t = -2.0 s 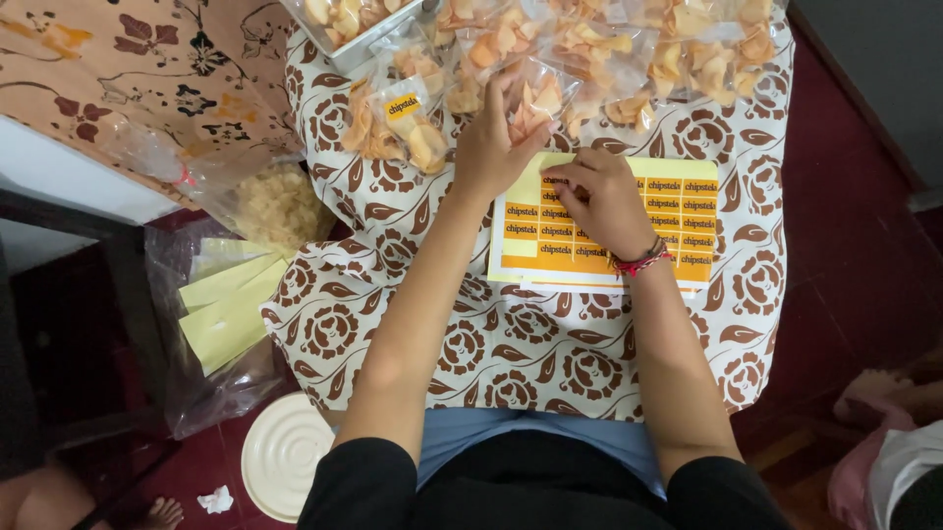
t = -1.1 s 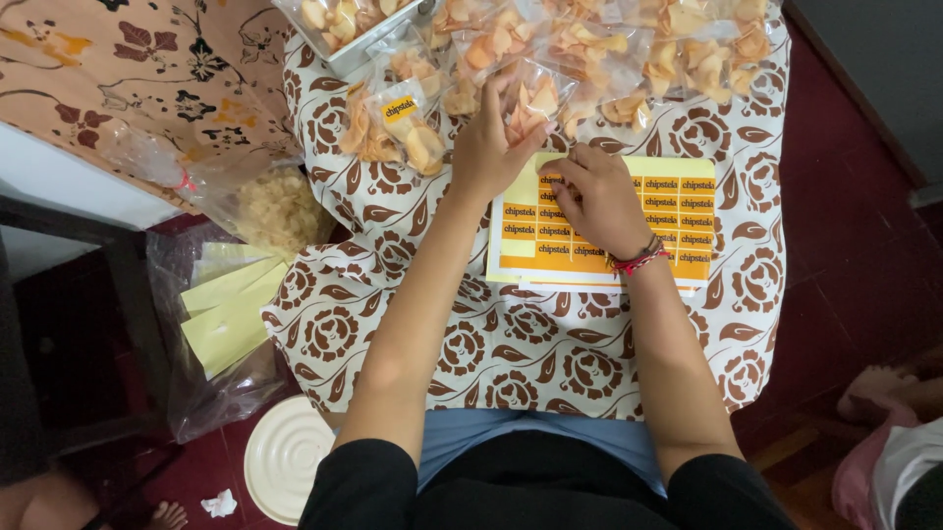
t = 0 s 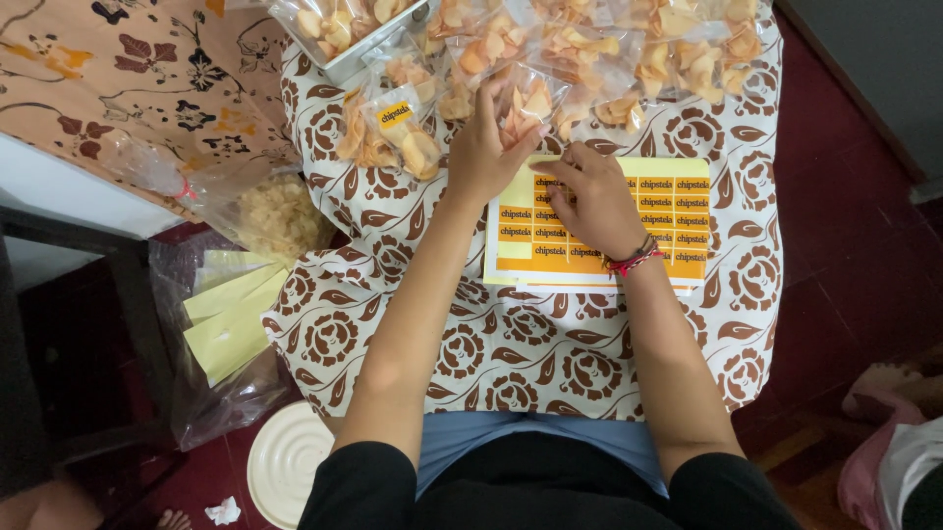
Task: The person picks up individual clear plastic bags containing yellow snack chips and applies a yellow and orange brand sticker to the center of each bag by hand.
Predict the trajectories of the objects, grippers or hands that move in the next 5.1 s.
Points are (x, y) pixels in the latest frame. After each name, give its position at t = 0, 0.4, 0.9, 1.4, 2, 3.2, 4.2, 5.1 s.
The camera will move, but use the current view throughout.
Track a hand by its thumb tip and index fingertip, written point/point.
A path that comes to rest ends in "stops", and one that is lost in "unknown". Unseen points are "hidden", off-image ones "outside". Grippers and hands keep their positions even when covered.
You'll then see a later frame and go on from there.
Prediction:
clear bag of yellow chips: (526, 106) (526, 105) (526, 105) (527, 103) (531, 109) (554, 170) stops
orange chipstela sticker: (547, 181) (551, 182) (561, 180) (562, 175) (568, 173) (581, 176) (576, 171) (573, 171)
left hand: (543, 127)/(505, 80) (544, 126)/(505, 80) (543, 126)/(505, 80) (544, 126)/(507, 80) (526, 135)/(503, 88) (562, 184)/(548, 157) stops
right hand: (554, 188)/(535, 169) (554, 190)/(538, 178) (558, 178)/(554, 175) (570, 171)/(568, 163) (578, 163)/(579, 158) (590, 155)/(590, 160) (580, 151)/(579, 155) (576, 157)/(574, 153)

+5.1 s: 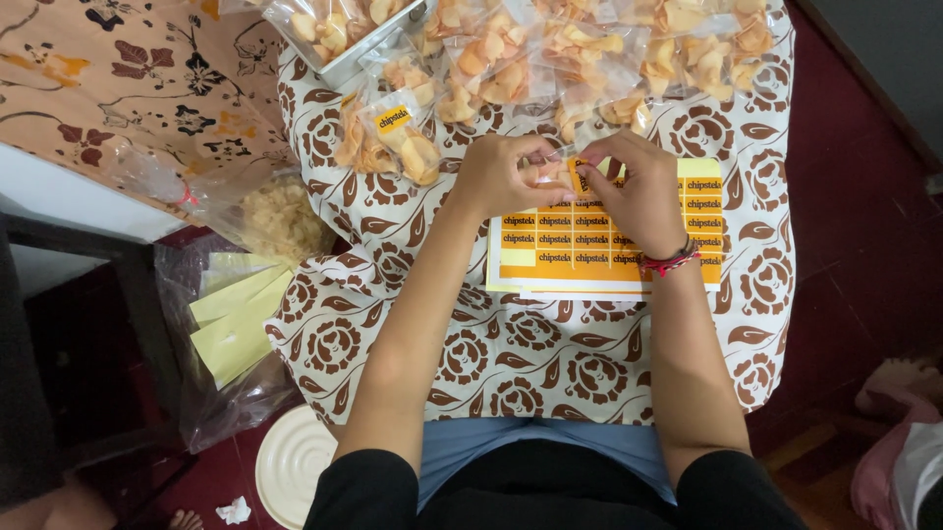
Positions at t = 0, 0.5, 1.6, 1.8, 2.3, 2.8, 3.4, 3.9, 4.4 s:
clear bag of yellow chips: (557, 177) (557, 177) (553, 143) (558, 133) (580, 129) (581, 131) (564, 148) (559, 146) (557, 140)
orange chipstela sticker: (579, 177) (578, 174) (570, 137) (571, 124) (591, 115) (592, 122) (575, 150) (571, 153) (559, 159)
left hand: (568, 196)/(554, 163) (569, 195)/(555, 161) (556, 145)/(545, 133) (554, 136)/(546, 123) (600, 157)/(554, 67) (599, 142)/(576, 107) (573, 143)/(569, 122) (586, 144)/(571, 122) (583, 143)/(558, 118)
right hand: (582, 161)/(580, 158) (581, 159)/(585, 157) (612, 156)/(607, 163) (593, 158)/(589, 158) (610, 124)/(612, 127) (608, 131)/(607, 133) (579, 157)/(578, 163) (574, 160)/(573, 168) (566, 170)/(562, 179)

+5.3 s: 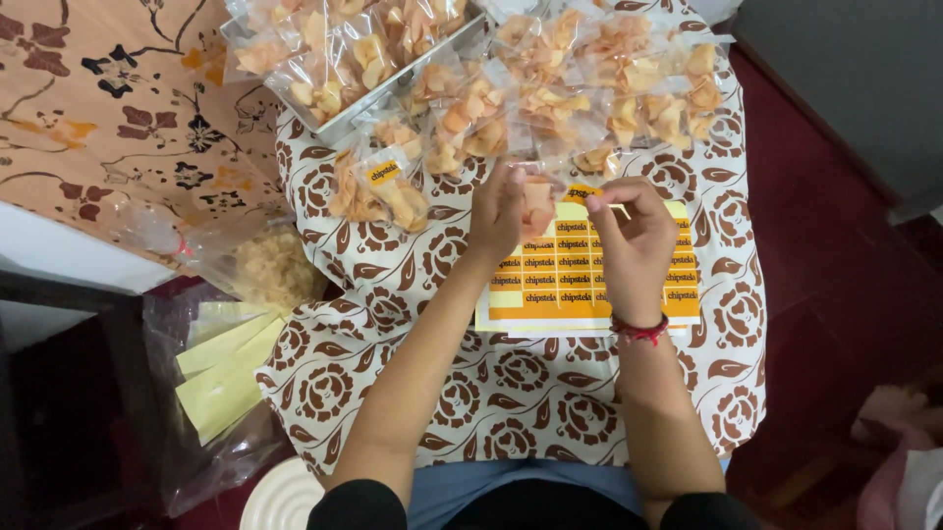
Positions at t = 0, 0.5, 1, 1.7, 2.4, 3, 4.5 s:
clear bag of yellow chips: (538, 202) (542, 204) (542, 206) (544, 207) (546, 208) (557, 209) (562, 210)
orange chipstela sticker: (582, 193) (549, 184) (551, 187) (550, 188) (550, 187) (560, 187) (568, 190)
left hand: (517, 172)/(538, 170) (522, 174)/(547, 173) (532, 179)/(540, 180) (526, 174)/(546, 180) (541, 179)/(545, 181) (536, 174)/(548, 188) (552, 198)/(560, 193)
right hand: (591, 194)/(592, 200) (564, 180)/(563, 190) (559, 185)/(563, 196) (558, 183)/(565, 193) (558, 184)/(564, 190) (583, 180)/(580, 191) (585, 196)/(580, 193)

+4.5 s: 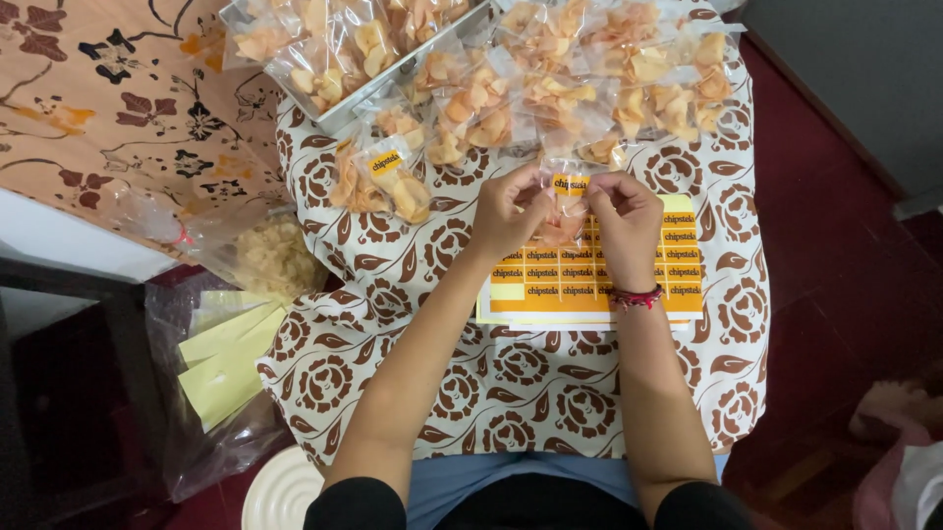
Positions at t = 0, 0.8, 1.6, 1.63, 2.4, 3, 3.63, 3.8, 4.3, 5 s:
left hand: (554, 192)/(562, 187) (559, 187)/(565, 181) (562, 191)/(557, 176) (562, 193)/(557, 176) (553, 186)/(558, 173) (560, 191)/(564, 177) (549, 174)/(556, 172) (546, 171)/(555, 175) (567, 199)/(567, 181) (570, 198)/(572, 171)

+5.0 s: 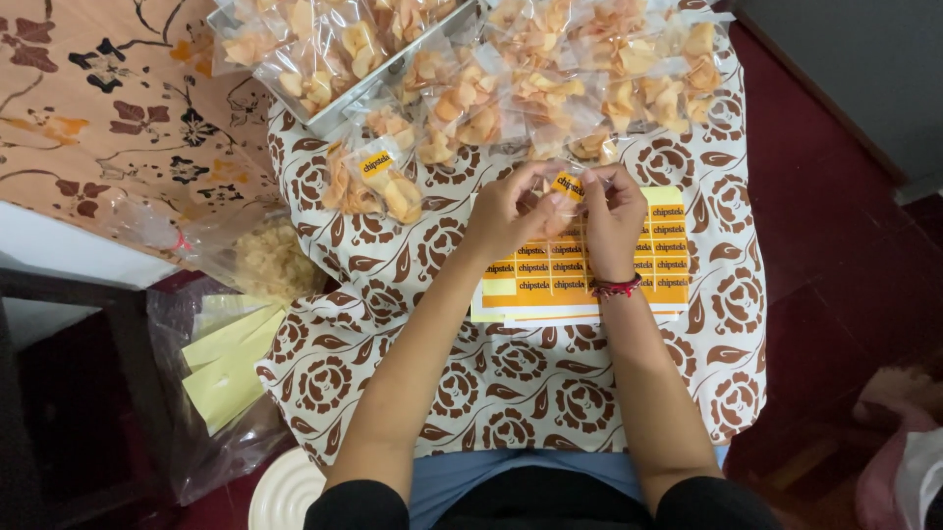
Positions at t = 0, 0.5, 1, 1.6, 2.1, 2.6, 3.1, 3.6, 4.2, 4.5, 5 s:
clear bag of yellow chips: (558, 203) (550, 200) (548, 197) (551, 202) (551, 195) (545, 197) (539, 198) (539, 184) (391, 189) (410, 185) (431, 184)
orange chipstela sticker: (567, 185) (558, 190) (561, 197) (562, 202) (559, 192) (558, 182) (549, 183) (548, 176) (390, 184) (409, 172) (437, 170)
clear bag of yellow chips with label: (385, 178) (385, 178) (385, 178) (385, 178) (385, 178) (385, 178) (385, 178) (385, 178) (396, 170) (402, 166) (411, 160)
left hand: (561, 196)/(562, 168) (564, 206)/(554, 189) (570, 214)/(556, 190) (571, 217)/(558, 194) (565, 207)/(548, 192) (543, 176)/(539, 178) (529, 169)/(532, 178) (552, 185)/(536, 168) (417, 199)/(372, 195) (441, 204)/(388, 183) (448, 202)/(415, 166)
right hand: (585, 175)/(577, 186) (573, 176)/(569, 197) (560, 180)/(562, 190) (572, 178)/(570, 169) (570, 176)/(570, 166) (549, 193)/(555, 183) (554, 196)/(553, 176) (572, 187)/(567, 166) stops

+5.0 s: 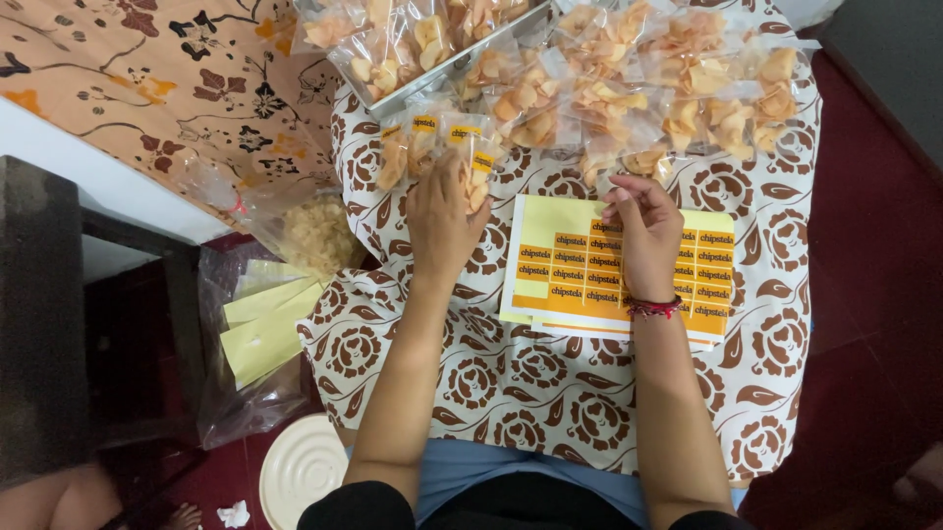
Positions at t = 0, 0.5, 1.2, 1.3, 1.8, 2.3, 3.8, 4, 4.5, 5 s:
clear bag of yellow chips: (476, 175) (452, 159) (435, 161) (435, 159) (436, 169) stops
orange chipstela sticker: (483, 162) (454, 143) (435, 148) stops
left hand: (490, 195)/(463, 155) (473, 177)/(430, 140) (472, 170)/(408, 129) (476, 165)/(417, 124) (588, 220)/(589, 182) (596, 237)/(592, 199) (588, 238)/(585, 198) stops
right hand: (622, 192)/(612, 180) (620, 191)/(610, 181) (617, 189)/(608, 180) (617, 187)/(607, 180) (638, 194)/(629, 184) (722, 212)/(704, 198) (610, 229)/(598, 219) stops

